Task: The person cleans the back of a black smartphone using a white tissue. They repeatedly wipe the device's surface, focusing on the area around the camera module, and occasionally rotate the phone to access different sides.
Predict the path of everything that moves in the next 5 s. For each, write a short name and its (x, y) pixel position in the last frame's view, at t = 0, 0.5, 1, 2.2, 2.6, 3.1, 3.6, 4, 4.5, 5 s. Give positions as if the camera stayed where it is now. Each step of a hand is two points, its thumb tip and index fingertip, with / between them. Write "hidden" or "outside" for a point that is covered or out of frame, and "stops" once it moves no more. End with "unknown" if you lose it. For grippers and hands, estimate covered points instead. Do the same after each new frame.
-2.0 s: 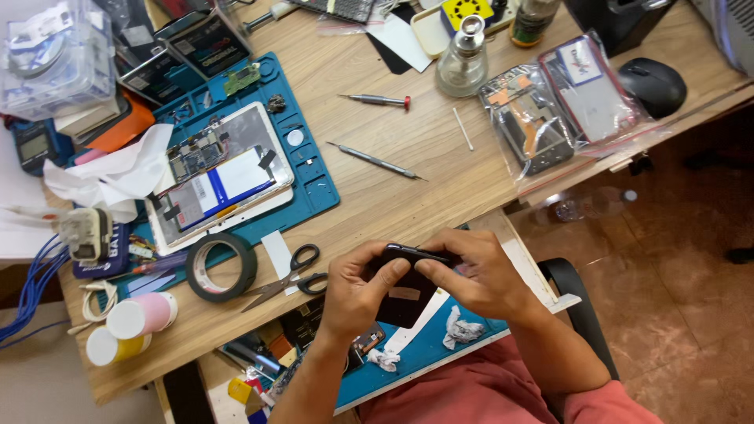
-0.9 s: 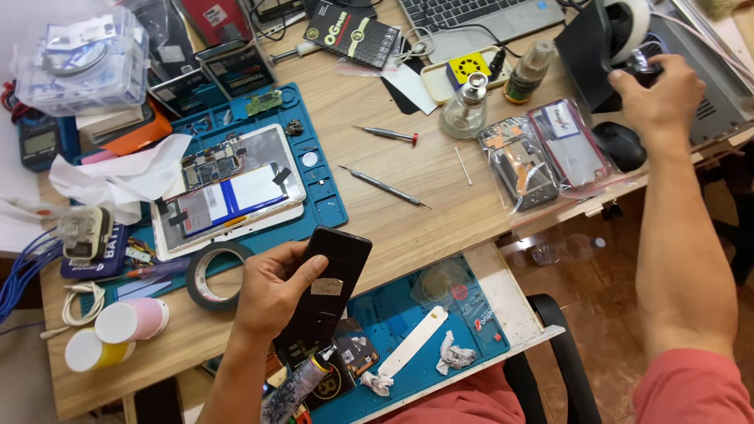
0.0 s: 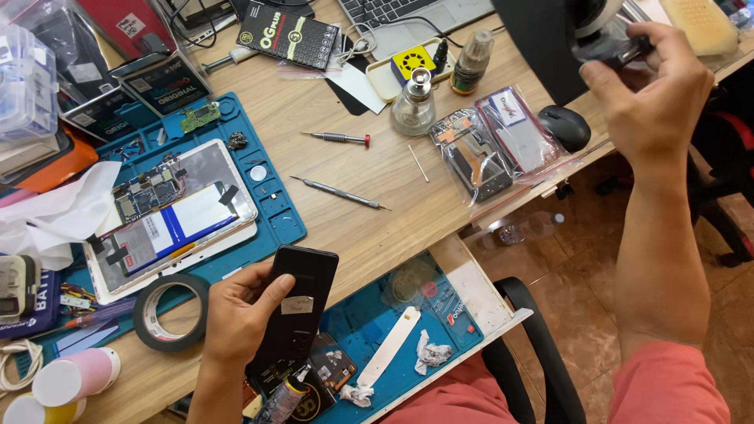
black smartphone: (295, 309) (296, 318) (298, 320) (315, 317) (317, 315) (335, 313) (341, 335) stops
black tape dispenser: (565, 35) (416, 184) (375, 189) stops
double-ended metal pry tool: (341, 193) (341, 193) (332, 199) (319, 203) stops
piece of clear tape: hidden hidden hidden (420, 221) (415, 220) (391, 274) (349, 306) stops
left hand: (290, 280)/(292, 264) (295, 286)/(300, 280) (299, 289)/(304, 281) (313, 292)/(318, 281) (317, 288)/(322, 282) (343, 309)/(345, 305) (347, 326)/(354, 318) stops
right hand: (587, 65)/(623, 32) (444, 215)/(458, 179) (393, 233)/(411, 188) (424, 218)/(423, 234) (415, 224)/(417, 231) (415, 305)/(404, 273) (430, 259)/(367, 300) (403, 258)/(362, 295) (362, 305)/(358, 296) (361, 306)/(355, 293)

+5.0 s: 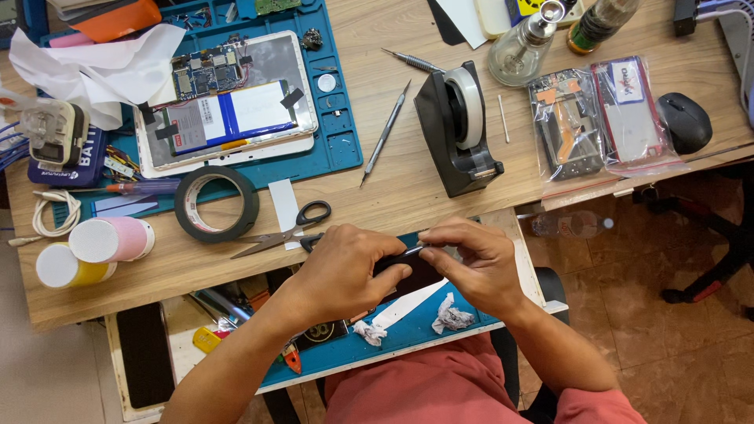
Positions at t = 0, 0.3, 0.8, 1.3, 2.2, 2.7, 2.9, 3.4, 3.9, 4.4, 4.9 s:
black smartphone: (395, 271) (398, 277) (397, 269) (409, 278) (375, 257) (365, 256) (390, 252) (408, 266) (418, 259) (420, 260) (415, 266)
piece of clear tape: (413, 250) (417, 252) (416, 256) (415, 268) hidden hidden hidden hidden hidden hidden hidden
left hand: (406, 266)/(411, 264) (404, 270)/(407, 269) (404, 274)/(409, 271) (403, 277)/(405, 282) (395, 260)/(392, 279) (414, 257)/(409, 256) (406, 258)/(406, 255) (402, 240)/(405, 236) (402, 254)/(404, 239) (403, 250)/(407, 235) (397, 247)/(400, 245)
right hand: (422, 252)/(421, 237) (441, 240)/(417, 236) (422, 264)/(422, 214) (424, 266)/(420, 267) (420, 253)/(425, 258) (432, 257)/(418, 172) (439, 215)/(425, 169) (441, 245)/(429, 234) (438, 246)/(431, 232) (435, 259)/(428, 245) (423, 264)/(416, 250)

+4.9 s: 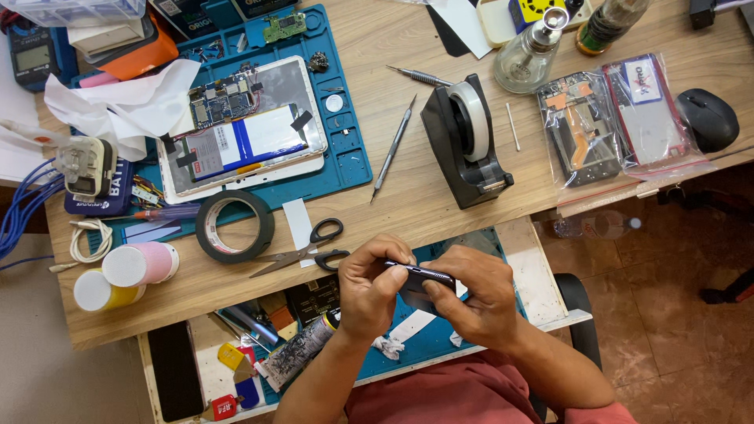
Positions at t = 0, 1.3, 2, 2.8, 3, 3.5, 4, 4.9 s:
black smartphone: (421, 286) (427, 292) (413, 294) (413, 296) (411, 305) (424, 316) stops
piece of clear tape: hidden hidden (495, 162) (498, 191) (521, 200) (406, 271) (408, 267) (428, 294)
left hand: (403, 267)/(405, 265) (424, 287)/(418, 274) (412, 278)/(404, 268) (406, 270)/(402, 266) (413, 280)/(407, 267) (428, 283)/(422, 266) (428, 281)/(421, 263) (427, 291)/(428, 281)
right hand: (428, 285)/(421, 270) (511, 179)/(503, 164) (504, 167)/(503, 178) (501, 194)/(502, 205) (522, 204)/(520, 209) (544, 264)/(418, 266) (525, 251)/(415, 260) (433, 302)/(419, 272)

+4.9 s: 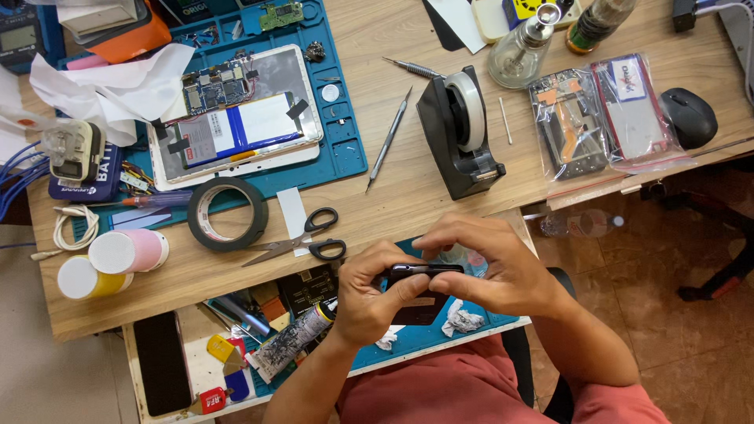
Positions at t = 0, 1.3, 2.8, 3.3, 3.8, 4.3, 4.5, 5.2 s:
black smartphone: (419, 292) (411, 292) (394, 271) (409, 270) (421, 271) (419, 272) (413, 279) (332, 294)
piece of clear tape: (426, 272) (418, 285) hidden hidden hidden hidden hidden hidden
left hand: (425, 271)/(425, 262) (440, 295)/(419, 285) (409, 316)/(408, 319) (373, 258)/(343, 245) (377, 249)/(393, 233) (384, 258)/(399, 245) (377, 263)/(391, 249) (342, 295)/(333, 271)
right hand: (431, 279)/(417, 251) (424, 273)/(430, 285) (502, 241)/(478, 148) (426, 274)/(424, 211) (441, 276)/(425, 248) (444, 272)/(422, 256) (437, 277)/(413, 261) (351, 292)/(347, 275)

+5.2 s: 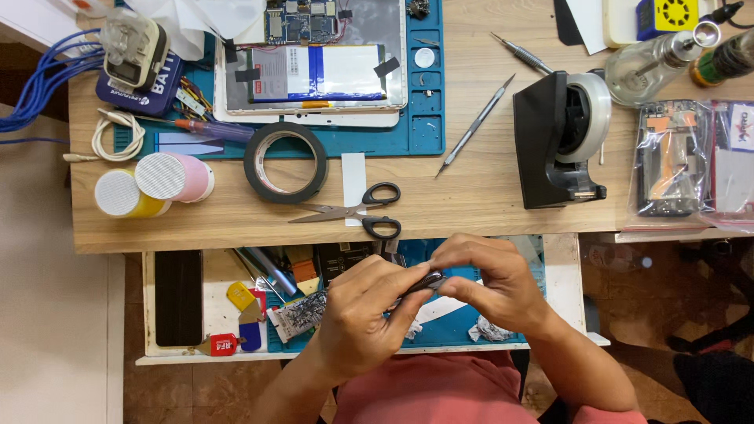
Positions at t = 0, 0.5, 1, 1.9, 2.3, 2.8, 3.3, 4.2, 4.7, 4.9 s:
black smartphone: (418, 286) (420, 276) (433, 282) (457, 299) (461, 301) (476, 305) (474, 292) (460, 278) (470, 286) (465, 292)
piece of clear tape: hidden hidden hidden hidden hidden hidden hidden (616, 173) (599, 201) (598, 202)
left hand: (431, 291)/(430, 264) (434, 277)/(428, 256) (431, 267)/(434, 254) (429, 246)/(443, 247) (434, 255)/(444, 247) (442, 257)/(445, 241) (454, 258)/(457, 247) (452, 244)/(452, 229) (464, 237)/(467, 238) (462, 241)/(466, 245)
right hand: (439, 290)/(431, 268) (433, 273)/(427, 265) (443, 269)/(435, 260) (449, 269)/(453, 281) (456, 276)/(461, 285) (472, 263)/(474, 282) (489, 276)/(499, 272) (621, 188)/(618, 198) (600, 206)/(597, 215) (600, 206)/(596, 216)

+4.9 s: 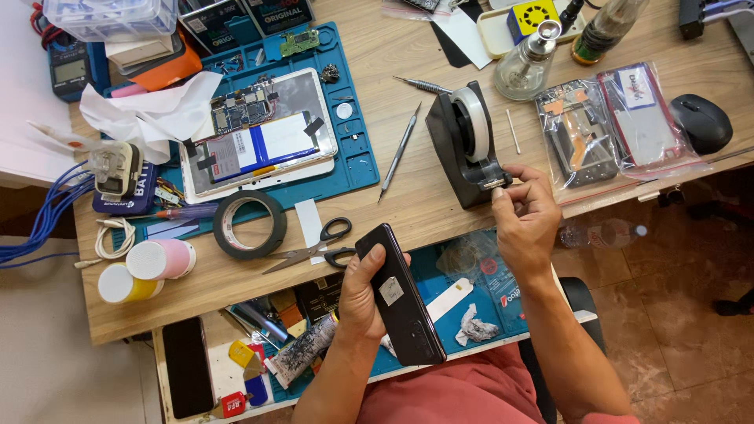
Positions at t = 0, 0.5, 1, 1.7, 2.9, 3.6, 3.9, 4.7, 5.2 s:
black smartphone: (399, 294) (395, 296) (400, 296) (404, 293) (389, 294) (389, 301) (389, 306) (391, 312) (392, 319)
piece of clear tape: (496, 187) (459, 223) (439, 232) (414, 242) (396, 246) (396, 251) (395, 254) (397, 254) (398, 267)
left hand: (386, 251)/(389, 253) (386, 252)/(387, 257) (403, 254)/(397, 251) (407, 250)/(404, 239) (385, 256)/(383, 248) (384, 265)/(386, 257) (383, 267)/(385, 261) (380, 269)/(380, 263) (385, 275)/(393, 267)
right hand: (498, 190)/(499, 199) (462, 229)/(460, 225) (433, 245)/(391, 211) (418, 246)/(390, 202) (403, 244)/(404, 251) (399, 250)/(404, 259) (401, 252)/(409, 261) (403, 257)/(406, 271) (400, 274)/(396, 242)

